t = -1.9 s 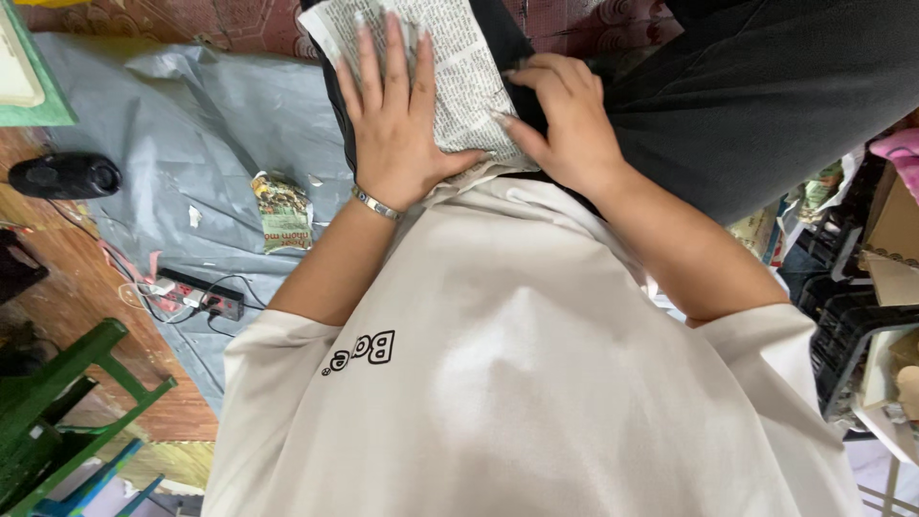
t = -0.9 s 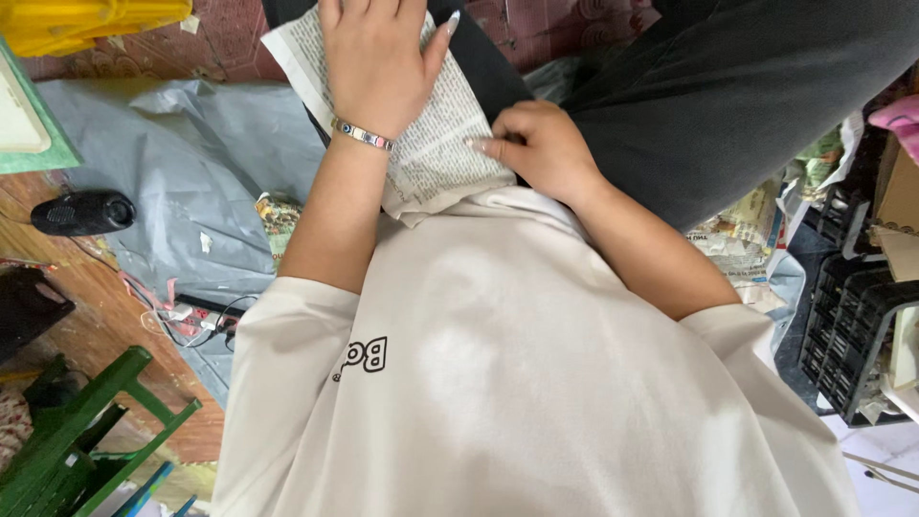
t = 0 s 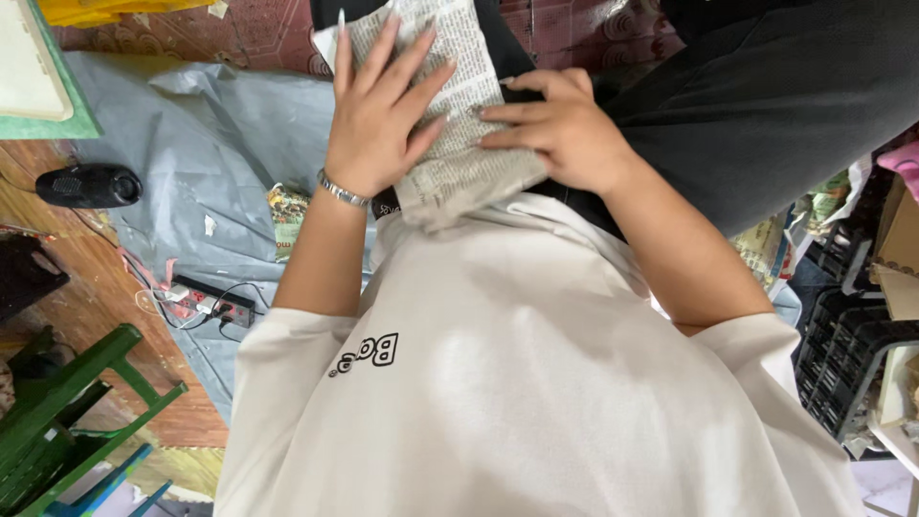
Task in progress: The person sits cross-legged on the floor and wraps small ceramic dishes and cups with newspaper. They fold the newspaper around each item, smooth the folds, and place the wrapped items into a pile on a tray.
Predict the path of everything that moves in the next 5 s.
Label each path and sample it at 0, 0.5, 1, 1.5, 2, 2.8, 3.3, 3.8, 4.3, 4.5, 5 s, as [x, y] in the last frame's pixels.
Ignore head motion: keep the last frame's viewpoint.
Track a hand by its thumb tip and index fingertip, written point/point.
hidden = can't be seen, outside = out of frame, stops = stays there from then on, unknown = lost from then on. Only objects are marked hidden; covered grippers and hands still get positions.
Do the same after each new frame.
printed newspaper sheet: [442, 112] [422, 91] [414, 110] [417, 103] [418, 92] [452, 75] [415, 105] [418, 110] [430, 133] [433, 140] [454, 126]
left hand: [444, 117]/[451, 65] [371, 128]/[398, 98] [364, 127]/[379, 124] [371, 83]/[332, 58] [455, 99]/[416, 30] [458, 96]/[395, 27] [449, 117]/[399, 48] [420, 136]/[365, 50] [439, 128]/[357, 48] [448, 142]/[362, 45] [472, 115]/outside
right hand: [507, 161]/[485, 145] [489, 91]/[491, 87] [484, 91]/[500, 108] [472, 77]/[486, 88] [485, 105]/[509, 108] [500, 104]/[507, 74] [475, 141]/[442, 123] [460, 187]/[429, 157] [471, 167]/[464, 123] [480, 150]/[487, 126] [497, 155]/[491, 104]

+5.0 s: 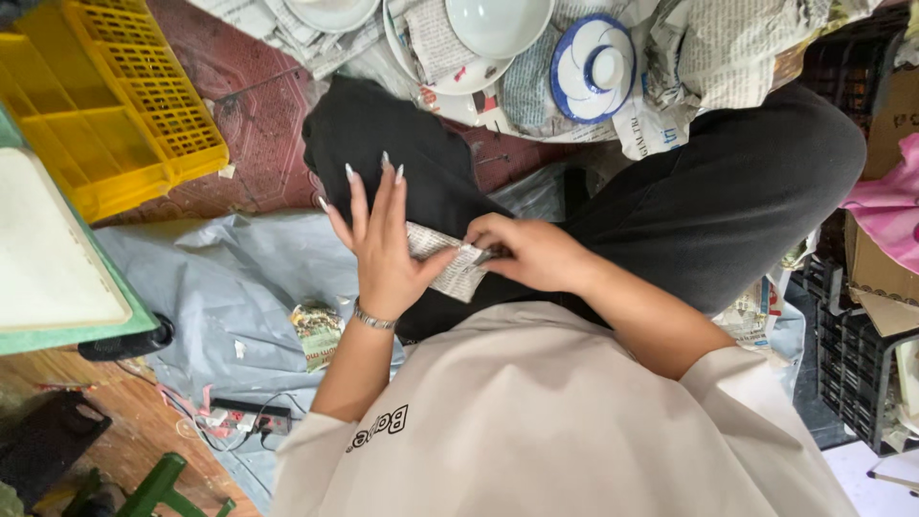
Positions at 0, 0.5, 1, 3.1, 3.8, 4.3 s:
printed newspaper sheet: [448, 261] outside [452, 12] [412, 17] stops
small white ceramic dish: [498, 17] outside outside [495, 3] [481, 7] [472, 9]
torn newspaper piece: hidden hidden hidden hidden [436, 26] [408, 73]
small newspaper-wrapped glass: hidden hidden hidden hidden outside [501, 48]
left hand: [461, 248]/[400, 178] [390, 18]/outside [418, 9]/outside [494, 55]/[488, 3] [442, 57]/[446, 25] [461, 97]/[467, 68]
right hand: [486, 271]/[475, 235] outside outside outside [512, 22]/outside [506, 76]/[515, 52]

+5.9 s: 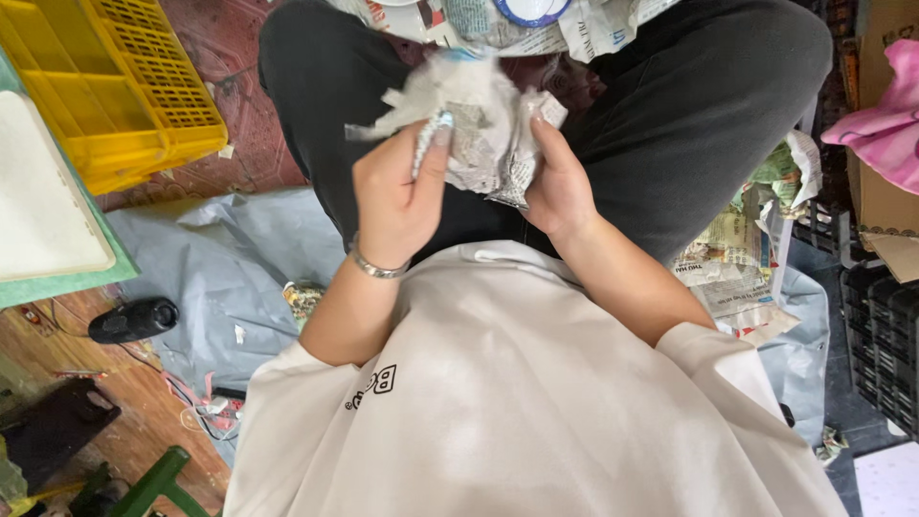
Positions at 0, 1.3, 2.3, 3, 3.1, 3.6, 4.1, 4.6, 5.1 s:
torn newspaper piece: [448, 115] [134, 149] [328, 114] [393, 174] [394, 180] [372, 171] [385, 153] [385, 156] [390, 165]
left hand: [443, 135]/[446, 127] [192, 197]/[210, 184] [361, 162]/[340, 156] [420, 251]/[411, 233] [418, 245]/[413, 226] [372, 161]/[368, 176] [376, 158]/[359, 140] [345, 145]/[349, 166] [360, 158]/[361, 175]

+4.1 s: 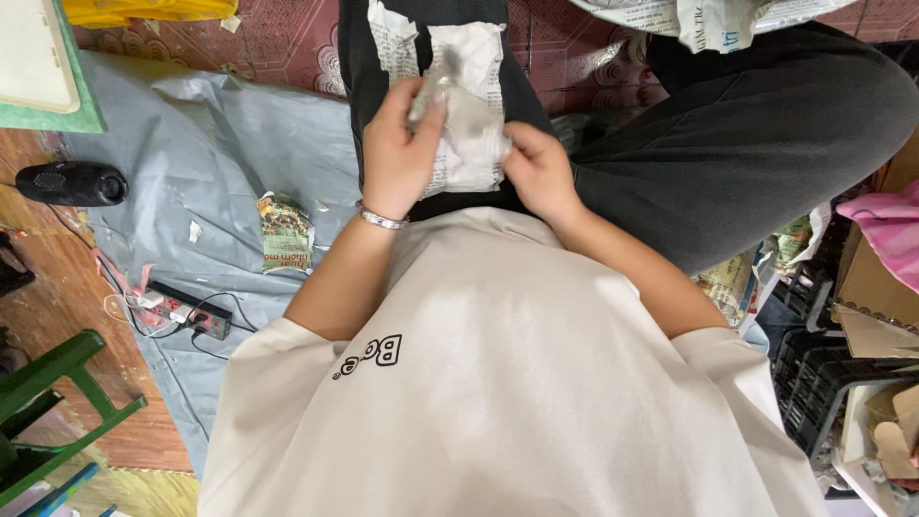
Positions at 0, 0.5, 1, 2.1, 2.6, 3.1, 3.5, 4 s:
left hand: [447, 112]/[432, 85] [412, 85]/[406, 110] [424, 106]/[416, 125] [483, 165]/[475, 83] [471, 142]/[402, 51] [477, 147]/[434, 43] [477, 139]/[473, 62] [468, 138]/[470, 53]
right hand: [493, 150]/[483, 143] [481, 141]/[483, 97] [493, 107]/[489, 140] [477, 126]/[477, 117] [491, 106]/[501, 113] [488, 107]/[498, 115] [493, 115]/[516, 100] [506, 192]/[474, 161]

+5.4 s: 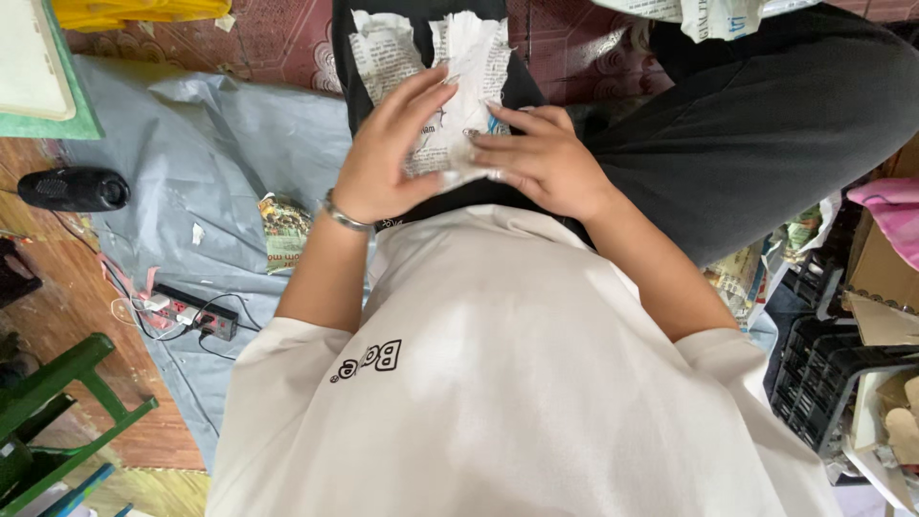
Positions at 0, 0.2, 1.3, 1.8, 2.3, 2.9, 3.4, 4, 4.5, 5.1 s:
torn newspaper piece: [438, 101] [435, 87] [422, 70] [433, 67] [441, 72] [432, 70] [442, 77] [500, 83] [521, 92] [520, 119]
left hand: [451, 171]/[453, 85] [431, 192]/[438, 94] [449, 94]/[437, 59] [482, 88]/[438, 17] [480, 92]/[436, 16] [446, 82]/[411, 4] [453, 122]/[444, 65] [473, 128]/[478, 113] [497, 133]/[495, 85] [504, 139]/[503, 113]
right hand: [494, 174]/[479, 157] [502, 123]/[491, 110] [479, 31]/[483, 56] [494, 27]/[478, 49] [540, 23]/[532, 14] [474, 98]/[477, 34] [503, 115]/[519, 39] [549, 118]/[531, 92] [504, 146]/[525, 74] [547, 104]/[534, 89]

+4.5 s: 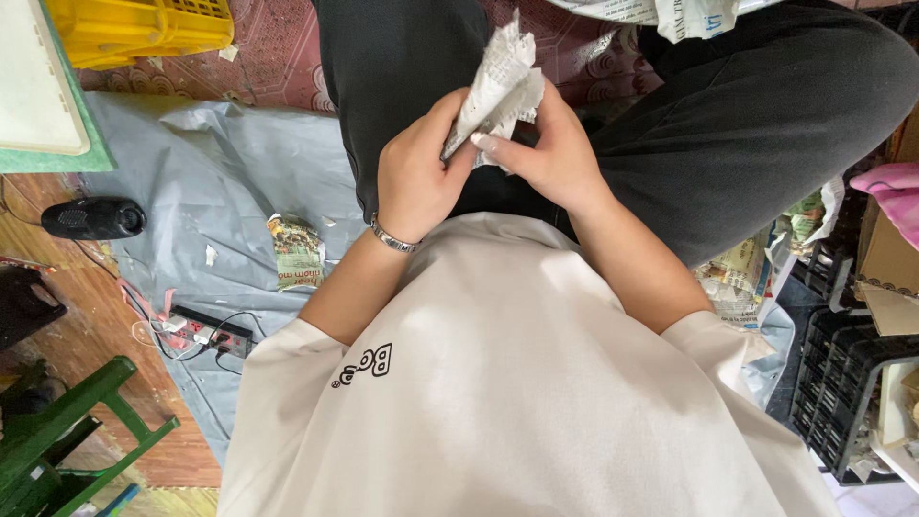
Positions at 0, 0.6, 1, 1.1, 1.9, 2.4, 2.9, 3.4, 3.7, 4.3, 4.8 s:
torn newspaper piece: [497, 93] [499, 120] [508, 121] [505, 131] [506, 174] [474, 103] outside outside hidden hidden hidden
left hand: [476, 135]/[469, 87] [484, 140]/[483, 115] [490, 159]/[499, 153] [487, 142]/[494, 133] [491, 161]/[505, 155] [445, 103]/[456, 85] outside outside outside outside outside
right hand: [486, 147]/[502, 76] [524, 104]/[512, 90] [527, 112]/[526, 91] [521, 132]/[520, 109] [522, 181]/[507, 179] [522, 125]/[488, 112] outside outside outside outside outside

